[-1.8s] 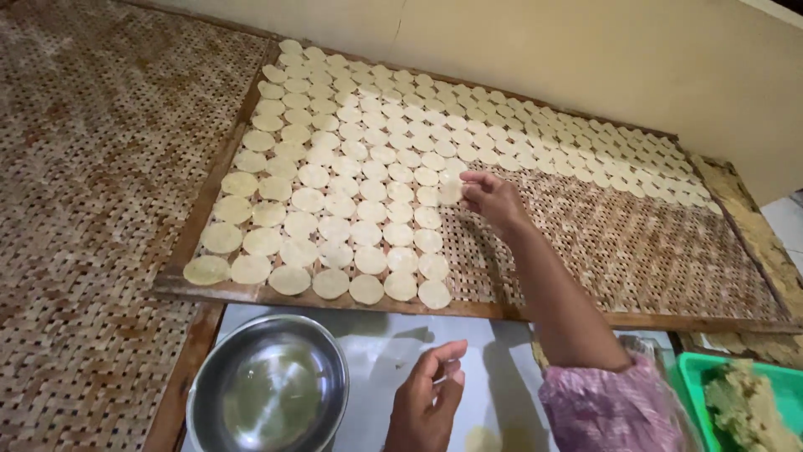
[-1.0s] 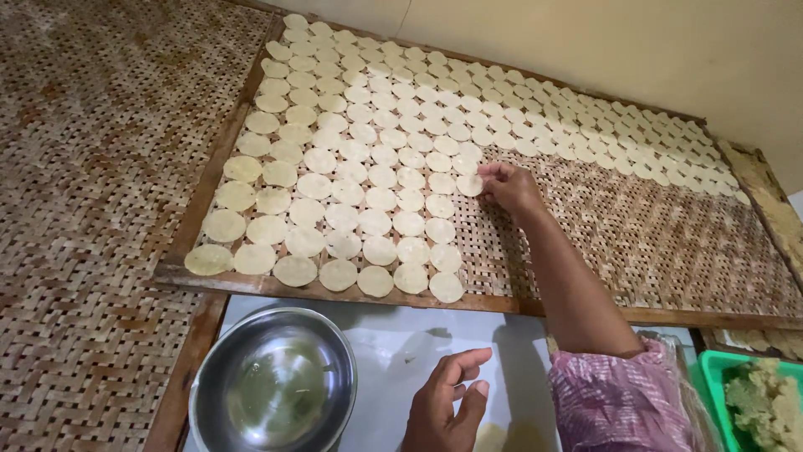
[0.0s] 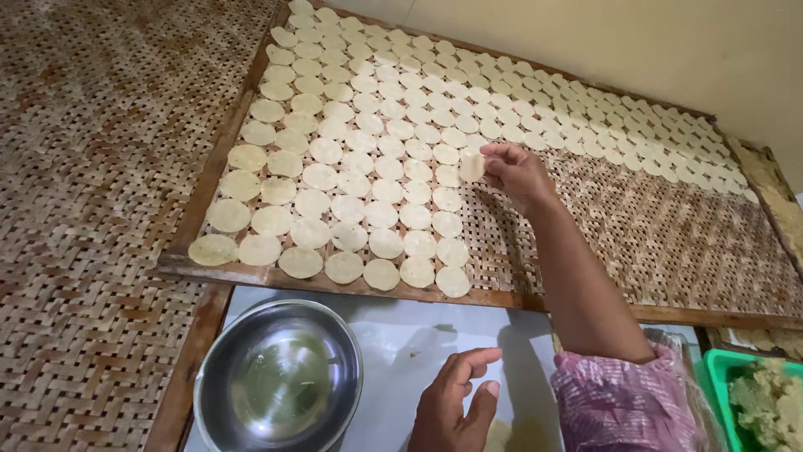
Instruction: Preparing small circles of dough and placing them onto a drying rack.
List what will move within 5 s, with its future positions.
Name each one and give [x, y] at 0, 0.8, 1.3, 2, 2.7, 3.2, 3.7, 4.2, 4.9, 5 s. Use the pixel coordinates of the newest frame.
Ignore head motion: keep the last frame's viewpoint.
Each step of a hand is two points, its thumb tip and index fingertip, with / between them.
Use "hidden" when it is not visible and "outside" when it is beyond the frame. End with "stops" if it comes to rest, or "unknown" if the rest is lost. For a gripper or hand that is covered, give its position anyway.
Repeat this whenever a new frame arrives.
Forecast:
thin round dough circle: [472, 167] [476, 178] stops
thin round dough circle: [529, 434] [529, 434] [529, 434] [529, 434] [529, 434] [543, 447] [560, 440] [546, 410] [532, 388] [537, 338]
left hand: [491, 385]/[494, 352] [492, 387]/[494, 354] [493, 385]/[494, 352] [497, 379]/[484, 368] [503, 390]/[504, 369] [502, 392]/[506, 373] [517, 403]/[513, 376] [489, 370]/[506, 356] [485, 363]/[485, 337] [474, 357]/[478, 331]
right hand: [489, 161]/[482, 155] [492, 174]/[487, 167] [491, 181]/[483, 167] [552, 304]/[563, 307] outside/[543, 434] outside/[540, 422] [566, 429]/[562, 399] [578, 412]/[566, 384] [552, 369]/[542, 343] [553, 328]/[545, 307]

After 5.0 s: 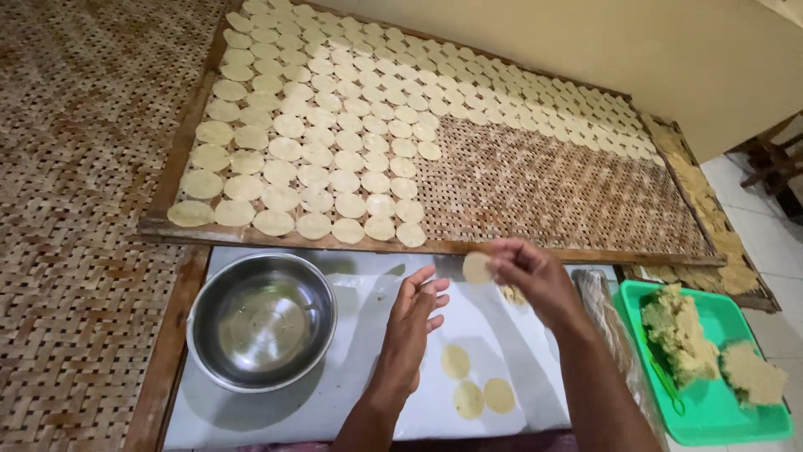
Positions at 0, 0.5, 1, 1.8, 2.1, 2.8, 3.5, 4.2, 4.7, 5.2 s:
thin round dough circle: [478, 267] [423, 162] [428, 168] [428, 167] [429, 167] [430, 171] [424, 167] stops
thin round dough circle: [499, 395] [499, 395] [499, 395] [499, 395] [499, 395] [499, 395] [499, 395] [501, 382] [511, 377] [498, 331]
left hand: [428, 288]/[432, 271] [420, 282]/[433, 272] [422, 285]/[435, 274] [427, 294]/[436, 276] [428, 294]/[436, 277] [423, 293]/[436, 279] [449, 303]/[443, 303] [451, 306]/[454, 296] [464, 316]/[467, 306] [470, 322]/[476, 308]
right hand: [495, 265]/[489, 249] [440, 156]/[439, 147] [442, 164]/[441, 159] [442, 162]/[439, 155] [443, 161]/[440, 155] [453, 166]/[439, 156] [520, 366]/[523, 357] [506, 398]/[498, 367] [523, 379]/[518, 359] [529, 331]/[518, 318]

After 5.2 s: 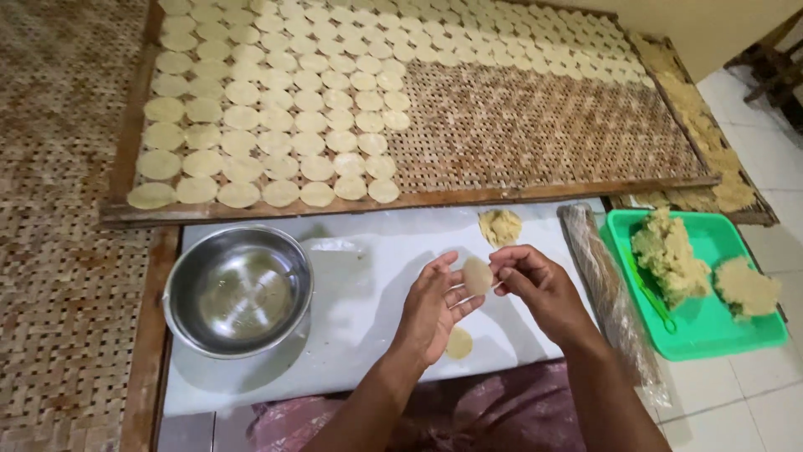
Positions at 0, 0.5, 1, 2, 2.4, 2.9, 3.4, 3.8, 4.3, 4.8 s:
thin round dough circle: [477, 276] [466, 280] [452, 227] [394, 145] [385, 131] [394, 141] [389, 132] [389, 138] stops
left hand: [445, 269]/[453, 257] [444, 269]/[452, 251] [412, 255]/[407, 232] [379, 255]/[387, 232] stops
right hand: [504, 272]/[494, 261] [491, 257]/[479, 238] [465, 217]/[459, 198] [412, 137]/[411, 130] [405, 123]/[403, 112] [415, 138]/[413, 130] [410, 130]/[407, 121] [411, 136]/[409, 127] stops

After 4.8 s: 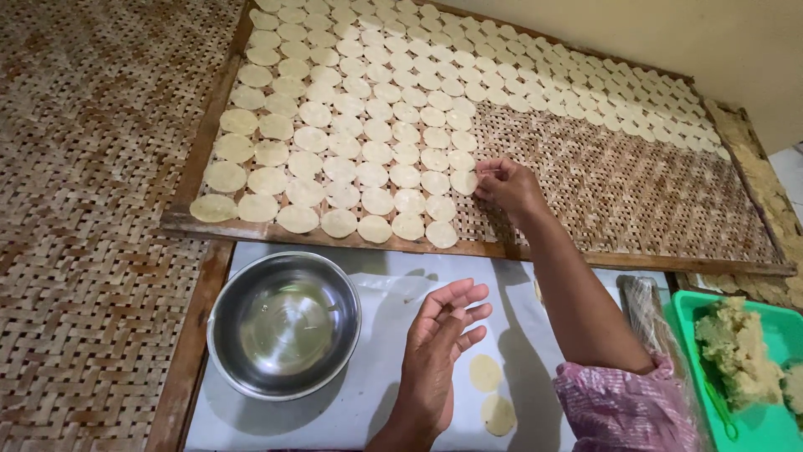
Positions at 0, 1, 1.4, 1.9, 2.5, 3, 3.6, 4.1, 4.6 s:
thin round dough circle: [498, 416] [498, 416] [498, 416] [498, 416] [498, 416] [505, 417] [541, 392] [521, 337] [512, 338]
left hand: [459, 312]/[469, 287] [458, 311]/[469, 286] [444, 299]/[452, 281] [435, 293]/[441, 269] [449, 297]/[454, 276] [449, 301]/[456, 276] [480, 311]/[486, 292] [490, 322]/[503, 306] [489, 324]/[497, 301]
right hand: [482, 175]/[478, 170] [484, 175]/[479, 170] [487, 180]/[483, 175] [522, 347]/[526, 346] [500, 430]/[504, 408] [509, 432]/[497, 411] [541, 389]/[535, 379] [555, 333]/[534, 320] [525, 321]/[515, 295]

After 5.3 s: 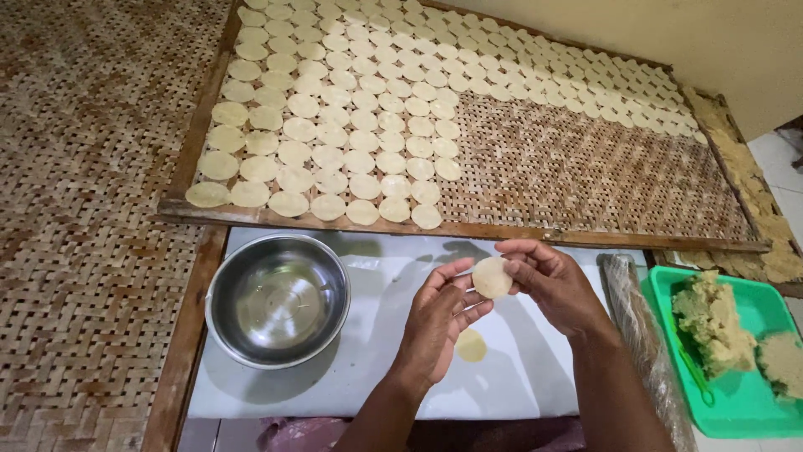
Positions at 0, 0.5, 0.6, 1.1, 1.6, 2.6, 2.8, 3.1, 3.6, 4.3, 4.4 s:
thin round dough circle: [492, 277] [487, 273] [485, 272] [484, 233] [446, 182] [446, 169] [452, 179] [454, 184] stops
left hand: [460, 281]/[468, 264] [463, 280]/[480, 269] [463, 280]/[479, 267] [445, 274]/[447, 252] [415, 267]/[418, 244] [414, 266]/[417, 243] stops
right hand: [513, 266]/[500, 250] [518, 261]/[500, 259] [528, 253]/[498, 251] [500, 222]/[491, 211] [464, 179]/[460, 170] [466, 170]/[461, 161] [470, 180]/[464, 171] [473, 185]/[467, 175] [470, 185]/[465, 177] [474, 186]/[461, 169] [478, 188]/[464, 171]

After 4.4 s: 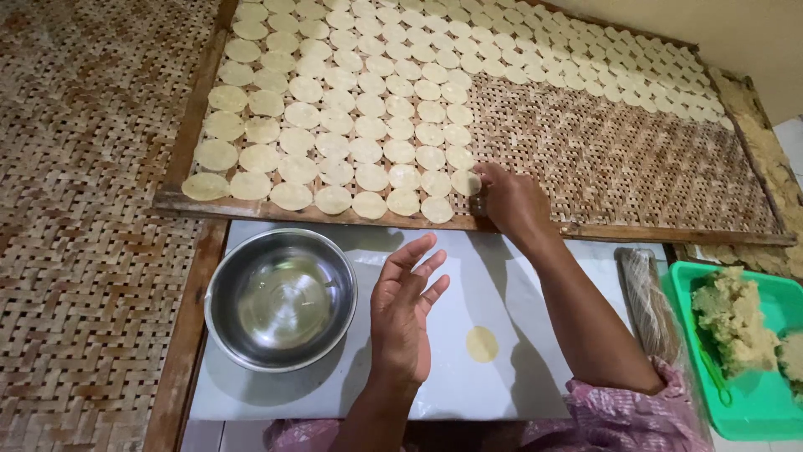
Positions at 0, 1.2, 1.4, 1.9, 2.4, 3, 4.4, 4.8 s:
thin round dough circle: [482, 344] [479, 341] [479, 342] [476, 339] [500, 339] [499, 308] [460, 208] [461, 211]
left hand: [423, 267]/[424, 244] [429, 270]/[427, 249] [431, 272]/[430, 248] [434, 272]/[433, 250] [454, 278]/[458, 259] [481, 296]/[494, 281] [411, 268]/[410, 241] [407, 268]/[408, 241]
right hand: [490, 186]/[476, 168] [481, 343]/[481, 327] [488, 344]/[485, 331] [462, 355]/[476, 330] [510, 336]/[507, 321] [536, 304]/[527, 288] [473, 208]/[472, 198] [475, 207]/[473, 201]

